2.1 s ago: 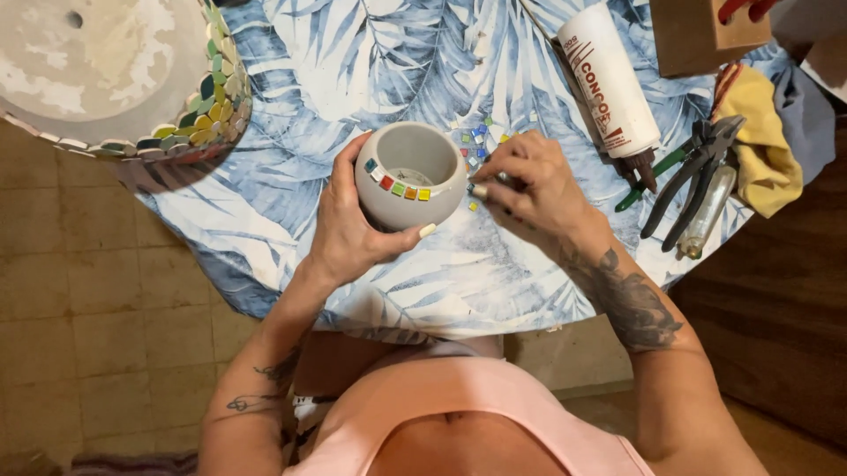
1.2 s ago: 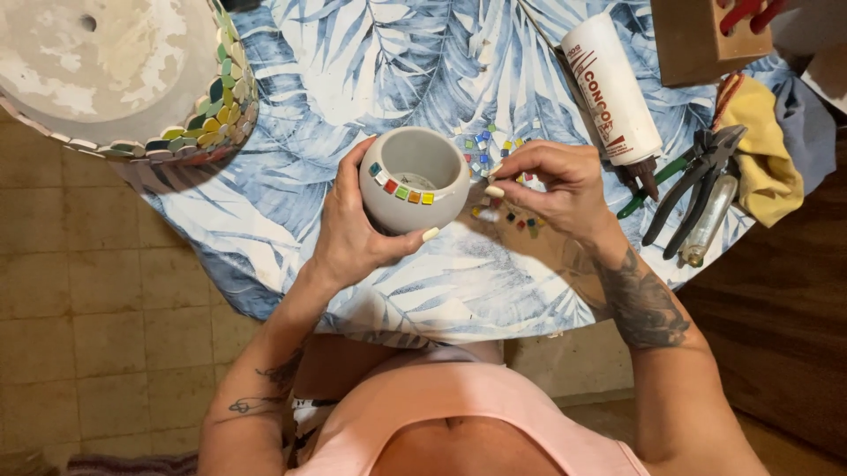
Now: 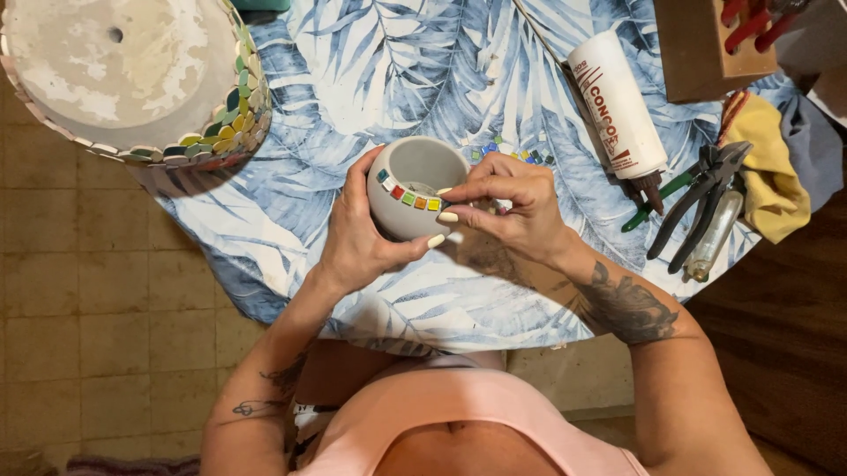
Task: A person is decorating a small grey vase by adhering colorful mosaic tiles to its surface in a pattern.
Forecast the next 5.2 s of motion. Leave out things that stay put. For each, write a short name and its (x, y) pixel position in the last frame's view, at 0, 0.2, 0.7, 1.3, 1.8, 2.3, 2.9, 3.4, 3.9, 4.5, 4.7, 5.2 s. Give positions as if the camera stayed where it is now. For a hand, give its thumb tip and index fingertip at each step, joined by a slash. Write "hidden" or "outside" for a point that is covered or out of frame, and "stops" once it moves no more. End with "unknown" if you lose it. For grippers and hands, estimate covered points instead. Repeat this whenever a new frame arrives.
right hand: (446, 209)/(447, 195) (446, 206)/(448, 194) (445, 206)/(456, 205) (443, 210)/(462, 212) (445, 207)/(461, 207) (446, 208)/(449, 200) (488, 214)/(482, 206) (476, 207)/(470, 207) (472, 207)/(465, 205) (451, 203)/(451, 190) stops

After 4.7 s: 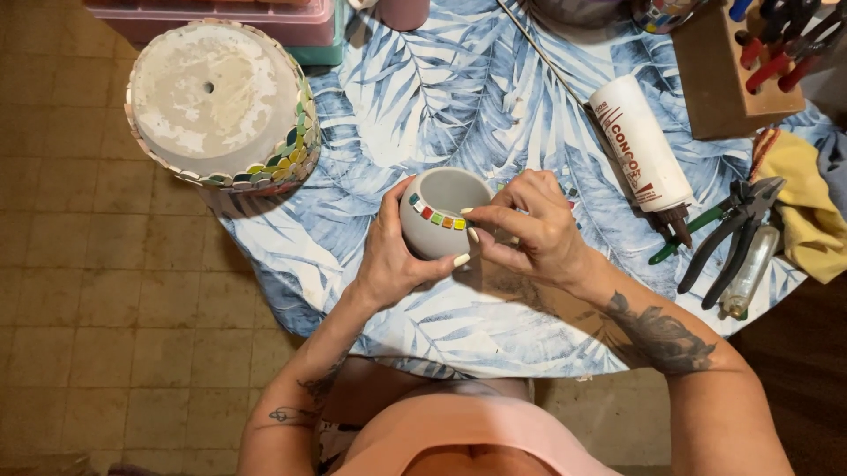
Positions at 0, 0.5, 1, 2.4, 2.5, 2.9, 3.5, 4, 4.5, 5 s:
right hand: (474, 224)/(474, 215) (474, 225)/(473, 218) (486, 232)/(485, 208) (478, 231)/(478, 224) (479, 230)/(475, 224) (497, 240)/(494, 231) (489, 235)/(485, 238) (478, 234)/(479, 220) stops

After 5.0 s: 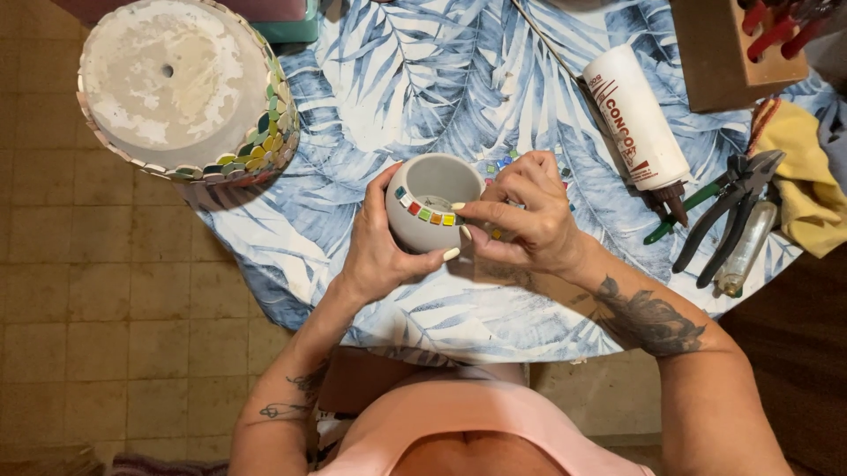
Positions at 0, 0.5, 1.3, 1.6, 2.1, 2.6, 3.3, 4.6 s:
small grey vase: (435, 204) (436, 203) (436, 205) (436, 206) (440, 208) (456, 217) (447, 214) (441, 215)
dark blue mosaic tile: (459, 219) (459, 219) (459, 221) (459, 222) (466, 225) (497, 220) (478, 222) (457, 223)
left hand: (450, 260)/(397, 165) (451, 258)/(398, 167) (450, 260)/(397, 167) (450, 261)/(397, 168) (451, 265)/(396, 172) (487, 262)/(401, 200) (471, 270)/(396, 188) (471, 260)/(389, 191)
right hand: (468, 222)/(464, 212) (479, 229)/(474, 220) (461, 222)/(460, 212) (463, 223)/(463, 214) (525, 203)/(516, 177) (513, 221)/(498, 199) (495, 247)/(498, 203) (614, 160)/(659, 125)

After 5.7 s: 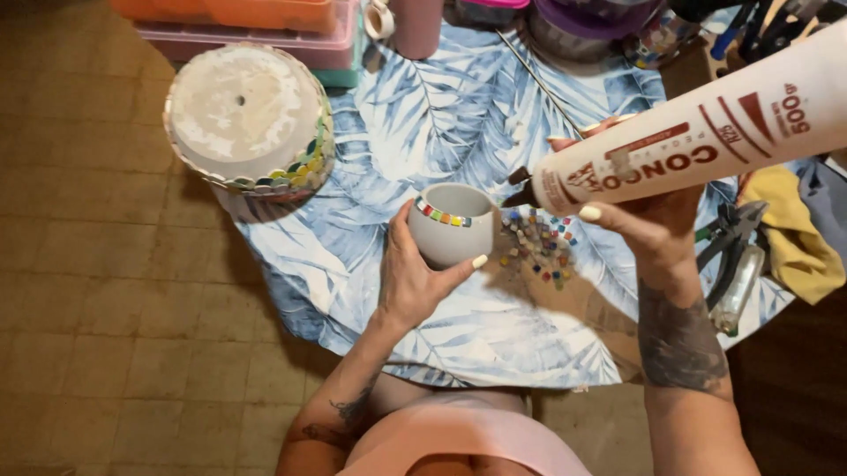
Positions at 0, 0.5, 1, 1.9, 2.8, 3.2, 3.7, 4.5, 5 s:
white glue bottle: (695, 139) (668, 167) (662, 175) (659, 194) (666, 188) (691, 129) (617, 154) (627, 146) (627, 146)
dark blue mosaic tile: (466, 222) (465, 221) (466, 223) (466, 224) (463, 226) (461, 228) (461, 237) stops
left hand: (475, 262)/(410, 201) (478, 261)/(409, 199) (477, 262)/(409, 200) (477, 269)/(411, 203) (477, 269)/(411, 205) (476, 265)/(411, 203) (474, 274)/(414, 205) stops
right hand: (583, 209)/(633, 119) (561, 236)/(603, 146) (569, 223)/(587, 161) (562, 228)/(590, 173) (565, 220)/(609, 176) (618, 164)/(657, 117) (612, 187)/(648, 157) (589, 193)/(594, 198) (535, 221)/(534, 216)

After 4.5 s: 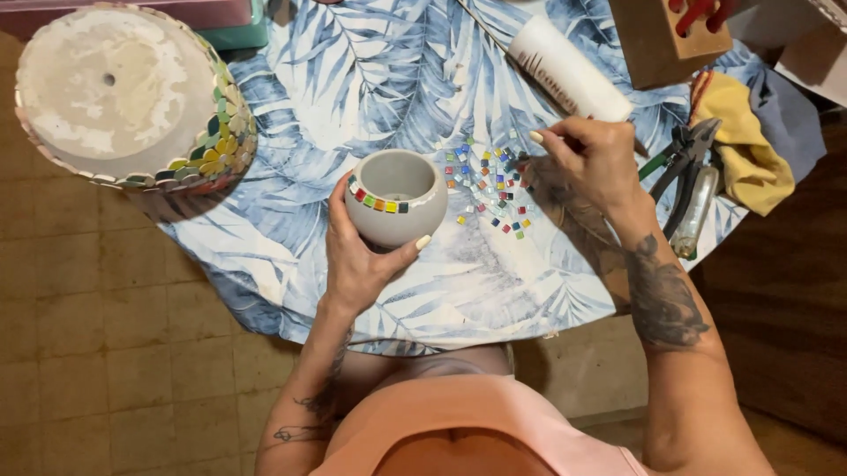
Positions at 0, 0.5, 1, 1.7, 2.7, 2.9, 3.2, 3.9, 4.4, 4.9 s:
right hand: (538, 136)/(544, 140) (485, 174)/(483, 168) (480, 182)/(487, 172) (414, 209)/(423, 201) (410, 204)/(411, 197) (408, 204)/(410, 199) (407, 205)/(411, 200) (405, 203)/(409, 201) (408, 206)/(412, 201) (449, 222)/(441, 211)

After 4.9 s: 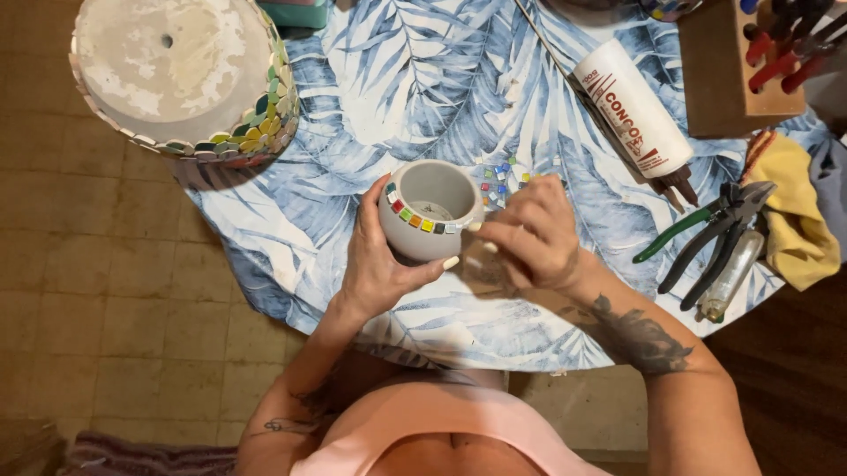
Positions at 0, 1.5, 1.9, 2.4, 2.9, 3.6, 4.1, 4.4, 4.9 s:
right hand: (484, 246)/(476, 233) (458, 235)/(459, 218) (457, 231)/(454, 219) (456, 232)/(453, 219) (454, 231)/(452, 221) (473, 250)/(466, 240) (467, 246)/(460, 236) (466, 248)/(461, 239) (518, 214)/(502, 209)

